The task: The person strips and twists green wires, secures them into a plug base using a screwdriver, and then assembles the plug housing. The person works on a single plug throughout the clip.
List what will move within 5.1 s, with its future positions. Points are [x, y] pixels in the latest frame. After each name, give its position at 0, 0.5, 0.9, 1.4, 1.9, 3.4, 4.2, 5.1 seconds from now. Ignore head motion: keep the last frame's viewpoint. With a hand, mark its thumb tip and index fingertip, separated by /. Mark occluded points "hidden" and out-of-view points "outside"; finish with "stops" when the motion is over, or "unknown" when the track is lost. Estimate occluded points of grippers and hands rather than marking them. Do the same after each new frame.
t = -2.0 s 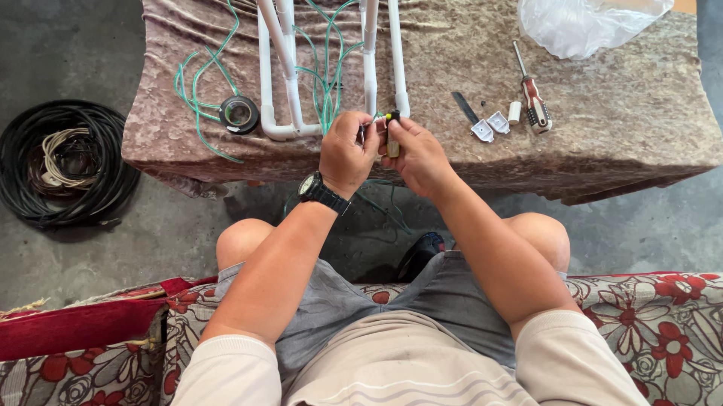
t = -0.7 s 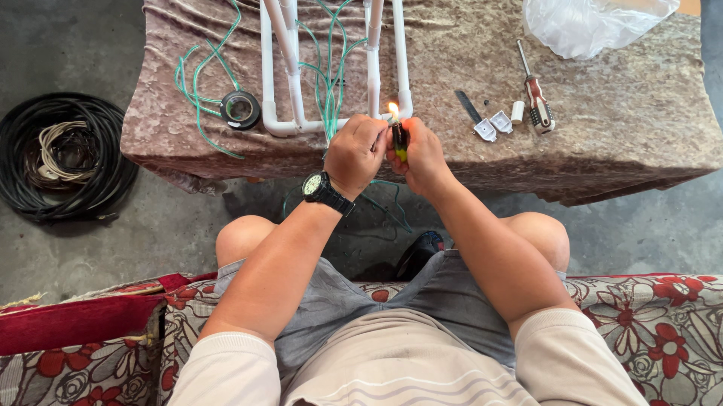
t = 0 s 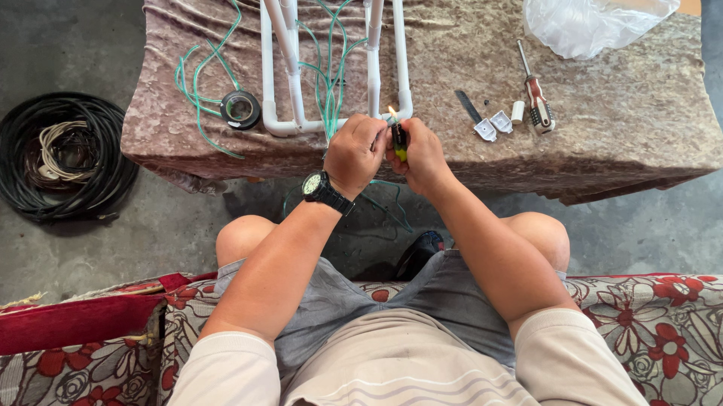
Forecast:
yellow and black lighter: [400, 141] [415, 126] [442, 99] stops
small black plug base with metal prongs: hidden hidden hidden hidden hidden [380, 126] [395, 161] [384, 151]
green wire: [381, 208] [380, 207] [378, 207] [380, 205] [380, 207] [397, 174] [376, 202] [378, 202]
left hand: [384, 130]/[382, 123] [381, 129]/[381, 126] [380, 133]/[381, 129] [384, 136]/[385, 131] [391, 135]/[393, 128] [383, 136]/[374, 118] [387, 152]/[384, 150] [380, 141]/[379, 137]
right hand: [408, 121]/[393, 138] [425, 103]/[410, 121] [406, 116]/[407, 109] [401, 126]/[406, 136] [416, 126]/[421, 132] [395, 127]/[392, 128] [402, 152]/[398, 143] [394, 149]/[399, 144]

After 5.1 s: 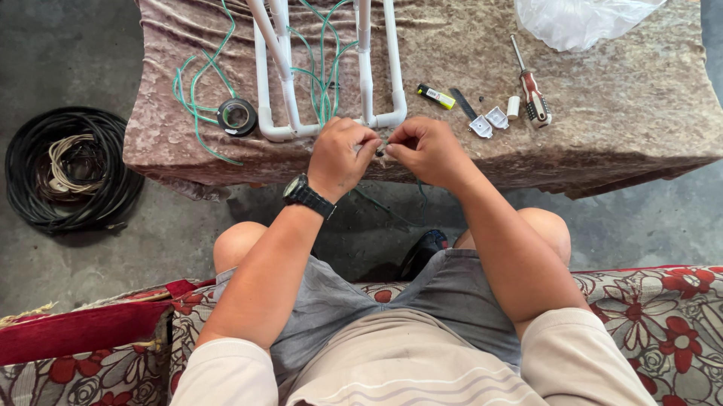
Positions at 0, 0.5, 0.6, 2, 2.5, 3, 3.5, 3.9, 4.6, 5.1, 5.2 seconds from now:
small black plug base with metal prongs: [378, 152] [372, 157] [373, 160] [369, 233] [373, 227] [360, 223] stops
green wire: [375, 203] [372, 201] [371, 202] [331, 215] [334, 204] [333, 196] [330, 197] [334, 197] [332, 191] [331, 198] [330, 198]
left hand: [374, 142]/[373, 138] [372, 135]/[377, 137] [374, 136]/[379, 132] [362, 241]/[365, 220] [368, 238]/[375, 216] [352, 231]/[354, 220] [355, 230]/[357, 218] [360, 230]/[361, 220] [356, 221]/[356, 214] [349, 218]/[352, 213] [350, 218]/[352, 214]
right hand: [389, 149]/[393, 145] [385, 152]/[387, 148] [386, 151]/[388, 148] [389, 239]/[388, 235] [389, 222]/[388, 221] [375, 231]/[373, 229] [369, 231]/[371, 228] [368, 230]/[372, 227] [366, 226]/[365, 220] stops

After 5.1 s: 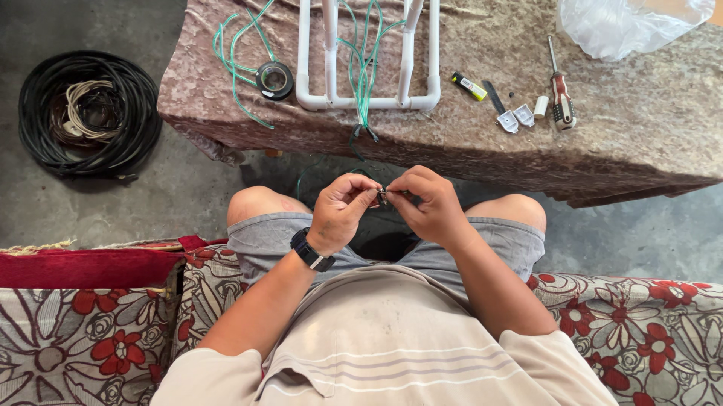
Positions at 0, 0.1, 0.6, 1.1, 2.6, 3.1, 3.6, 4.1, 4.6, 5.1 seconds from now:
small black plug base with metal prongs: [382, 196] [383, 198] [385, 203] [385, 203] [403, 204] stops
left hand: [373, 193]/[377, 189] [375, 193]/[377, 189] [380, 200]/[381, 194] [377, 196]/[379, 195] [394, 209]/[392, 206] [396, 204]/[394, 201] [394, 205]/[396, 200] [394, 203]/[389, 199] [395, 207]/[389, 206] [396, 207]/[400, 200]
right hand: [389, 196]/[392, 190] [390, 198]/[393, 193] [390, 196]/[393, 189] [389, 195]/[393, 184] [409, 204]/[407, 181] stops

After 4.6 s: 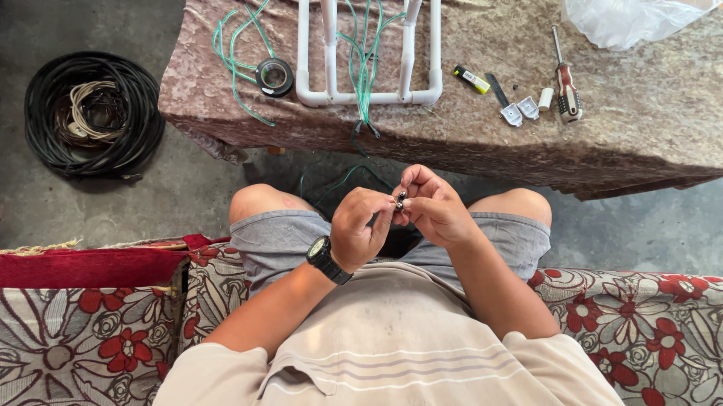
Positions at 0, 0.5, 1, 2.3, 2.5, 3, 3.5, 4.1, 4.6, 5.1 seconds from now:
small black plug base with metal prongs: [400, 201] [402, 198] [401, 203] [391, 187] stops
green wire: [359, 167] [359, 168] [359, 168] [354, 170] [360, 168] [378, 189] [354, 169] [385, 203] stops
left hand: [394, 204]/[388, 204] [395, 205]/[398, 197] [387, 203]/[398, 198] [383, 193]/[386, 183] [385, 196]/[382, 183] [381, 190]/[383, 184] [384, 189]/[388, 189] [382, 187]/[383, 185] stops
right hand: [406, 201]/[405, 184] [407, 198]/[407, 178] [409, 203]/[405, 180] [394, 192]/[396, 182] [397, 190]/[398, 182] [398, 189]/[395, 180] [397, 189]/[393, 181] [398, 188]/[392, 175] [392, 193]/[397, 181] [396, 188]/[397, 179]

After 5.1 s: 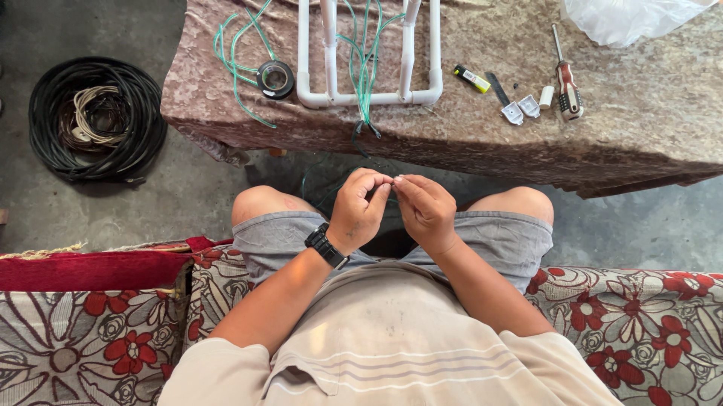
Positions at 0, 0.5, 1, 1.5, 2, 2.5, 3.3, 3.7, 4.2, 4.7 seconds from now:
green wire: [390, 198] [350, 173] [355, 168] [348, 171] [352, 171] [383, 193] hidden hidden [383, 183] [387, 184]
right hand: [397, 187]/[398, 178] [401, 182]/[404, 181] [402, 183]/[406, 183] [399, 186]/[402, 184] [399, 185]/[398, 188] [418, 182]/[405, 180] [402, 187]/[401, 181] [409, 175]/[408, 169] [407, 185]/[410, 174] [408, 183]/[409, 176]

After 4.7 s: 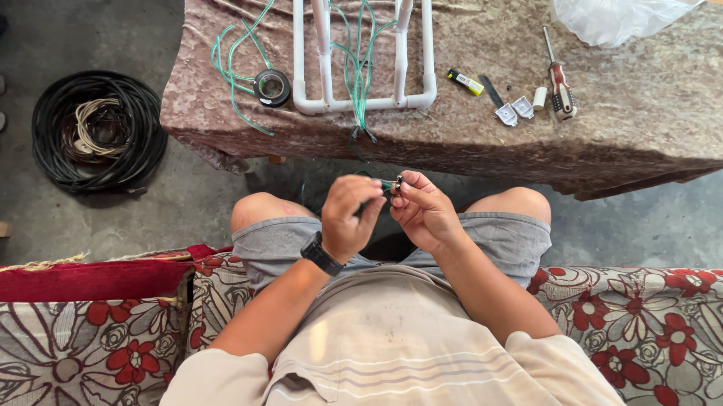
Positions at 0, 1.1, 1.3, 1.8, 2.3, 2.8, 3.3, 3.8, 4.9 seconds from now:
green wire: [384, 186] [383, 187] [383, 187] [381, 193] [378, 194] [380, 192] [376, 194] [376, 206] [386, 177]
right hand: [405, 184]/[406, 177] [402, 186]/[405, 174] [401, 187]/[403, 177] [400, 185]/[401, 178] [401, 186]/[402, 178] [404, 182]/[403, 175] [402, 185]/[404, 176] [393, 195]/[391, 180] [390, 194]/[393, 189]

